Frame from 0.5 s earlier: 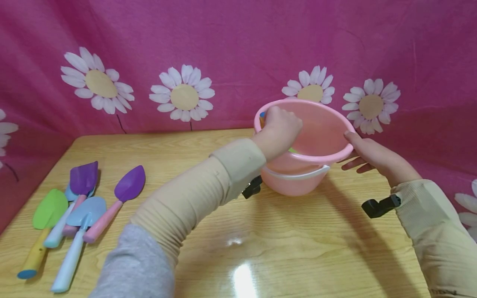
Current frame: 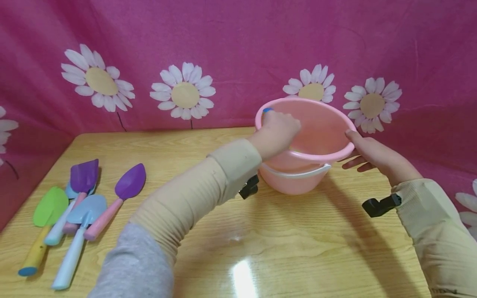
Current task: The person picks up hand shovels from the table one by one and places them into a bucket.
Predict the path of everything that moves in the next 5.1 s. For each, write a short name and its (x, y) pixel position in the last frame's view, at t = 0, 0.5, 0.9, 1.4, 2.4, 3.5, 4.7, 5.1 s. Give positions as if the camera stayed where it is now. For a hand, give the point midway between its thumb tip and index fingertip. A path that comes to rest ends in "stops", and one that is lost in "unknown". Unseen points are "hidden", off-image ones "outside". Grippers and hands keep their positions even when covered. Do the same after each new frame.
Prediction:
purple pointed shovel with pink handle: (120, 199) (120, 199) (120, 199) (120, 199) (120, 199) (119, 200) (143, 165) (154, 150)
left hand: (288, 136) (268, 132) (245, 139) (217, 150) (163, 170) (126, 197) (144, 175) (154, 160)

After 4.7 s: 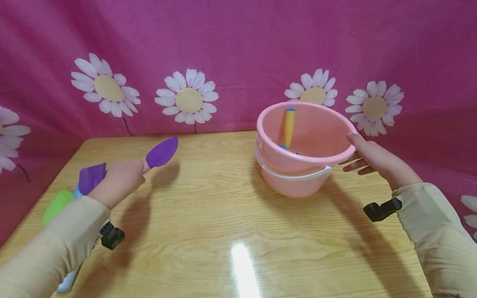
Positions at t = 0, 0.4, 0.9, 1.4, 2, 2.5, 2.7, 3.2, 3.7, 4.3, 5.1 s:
purple pointed shovel with pink handle: (148, 166) (158, 152) (188, 128) (211, 118) (231, 113) (250, 121) (255, 125) (272, 131) (287, 140) (296, 151) (295, 145)
left hand: (149, 177) (159, 163) (182, 139) (206, 130) (226, 119) (242, 124) (248, 127) (262, 127) (281, 129) (296, 138) (288, 137)

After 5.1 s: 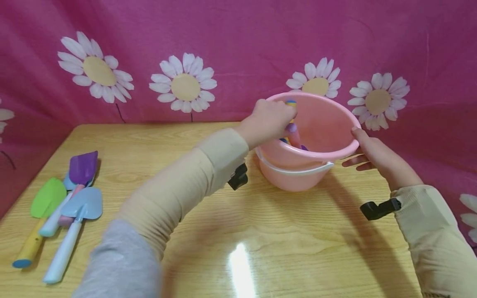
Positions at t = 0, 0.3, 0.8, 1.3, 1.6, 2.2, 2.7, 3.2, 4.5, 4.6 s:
left hand: (289, 131) (260, 119) (220, 133) (198, 145) (184, 150) (155, 164) (132, 177) (108, 196) unknown

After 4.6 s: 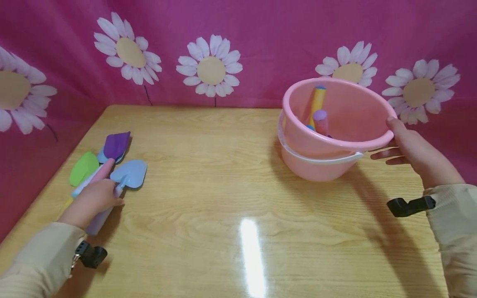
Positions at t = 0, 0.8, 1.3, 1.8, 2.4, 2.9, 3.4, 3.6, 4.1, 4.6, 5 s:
light blue pointed shovel: (118, 190) (165, 139) (194, 111) (226, 95) (256, 86) (286, 85) (314, 97) (318, 106) (326, 125) hidden hidden
left hand: (128, 198) (167, 148) (194, 122) (223, 106) (249, 95) (277, 91) (307, 104) unknown

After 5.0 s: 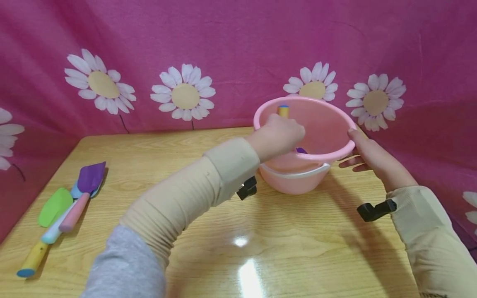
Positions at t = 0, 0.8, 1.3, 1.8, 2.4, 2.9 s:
left hand: (292, 143) (256, 132) (225, 139) (199, 153) (162, 170) (142, 181)

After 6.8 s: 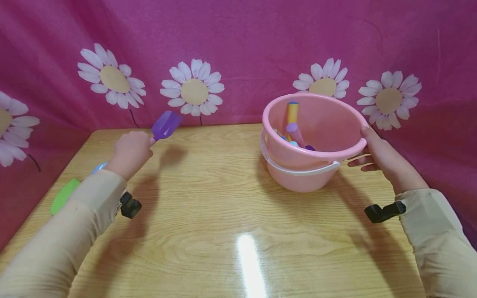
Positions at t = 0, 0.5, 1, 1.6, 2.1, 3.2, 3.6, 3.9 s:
purple square shovel with pink handle: (154, 139) (177, 123) (205, 107) (237, 102) (260, 103) (309, 135) (308, 123) (303, 126)
left hand: (155, 151) (176, 131) (202, 115) (227, 107) (258, 103) (309, 126) (314, 136) (314, 140)

